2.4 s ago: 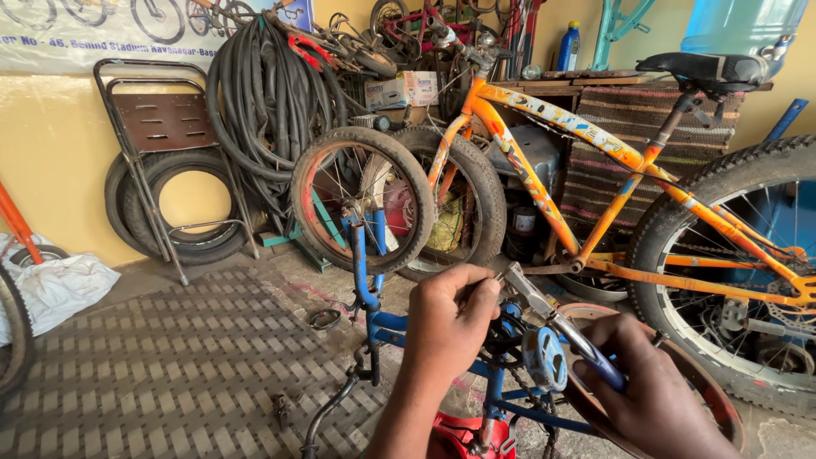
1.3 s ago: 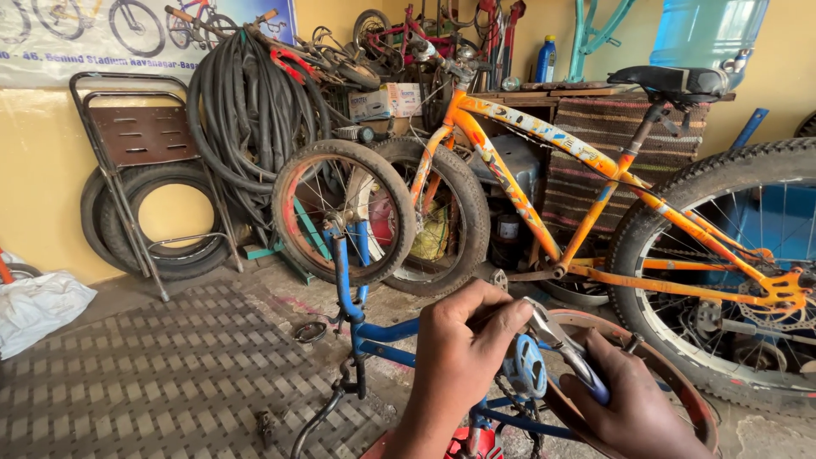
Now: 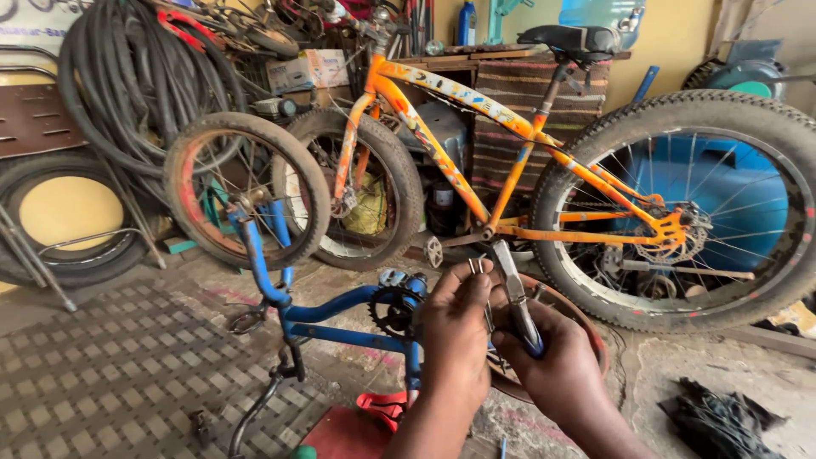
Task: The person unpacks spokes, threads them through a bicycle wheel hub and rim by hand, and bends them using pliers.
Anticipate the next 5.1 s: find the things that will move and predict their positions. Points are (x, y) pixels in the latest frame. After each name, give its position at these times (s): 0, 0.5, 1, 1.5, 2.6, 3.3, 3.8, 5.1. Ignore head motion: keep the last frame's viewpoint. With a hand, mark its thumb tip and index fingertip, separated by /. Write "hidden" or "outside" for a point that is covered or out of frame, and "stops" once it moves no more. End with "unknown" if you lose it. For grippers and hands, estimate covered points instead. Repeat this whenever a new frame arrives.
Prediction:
blue-handled pliers: (515, 293) (556, 272) (627, 252) (644, 260) (600, 256) (483, 283) (483, 307) (486, 314)
thin metal spoke: (487, 306) (526, 302) (512, 324) (494, 341) (500, 302) (414, 262) (402, 260) (419, 259)
left hand: (485, 276)/(490, 266) (528, 297)/(526, 298) (509, 313)/(493, 310) (488, 331)/(480, 322) (499, 297)/(496, 303) (410, 269)/(412, 256) (398, 259)/(403, 252) (425, 261)/(428, 253)
right hand: (498, 339)/(501, 330) (530, 324)/(538, 314) (595, 304)/(599, 296) (608, 298)/(611, 294) (593, 285)/(580, 284) (489, 330)/(481, 324) (509, 343)/(484, 344) (514, 358)/(504, 357)

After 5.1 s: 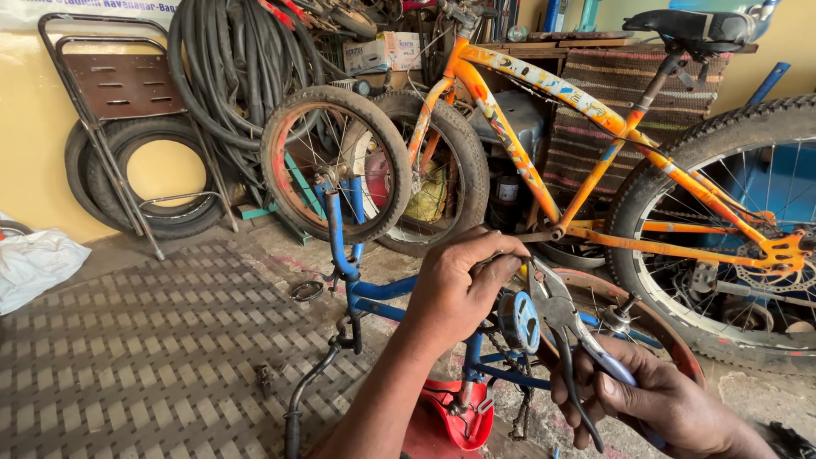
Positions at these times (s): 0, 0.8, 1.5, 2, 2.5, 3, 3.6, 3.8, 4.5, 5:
blue-handled pliers: (571, 329) (552, 326) (541, 274) (600, 147) (494, 231) (491, 245) (503, 265) stops
thin metal spoke: (510, 259) (494, 254) (485, 209) (478, 172) (436, 174) (436, 184) (443, 196) stops
left hand: (517, 262)/(522, 254) (509, 255)/(510, 251) (461, 203)/(460, 199) (479, 176)/(479, 167) (429, 178)/(432, 166) (433, 187)/(445, 172) (447, 198)/(468, 195) (439, 196)/(458, 191) (441, 198)/(461, 197) (442, 200)/(462, 198)
right hand: (603, 385)/(587, 380) (571, 371)/(536, 366) (586, 333)/(583, 292) (580, 211)/(579, 194) (510, 289)/(493, 270) (525, 288)/(493, 282) (528, 319)/(510, 312) stops

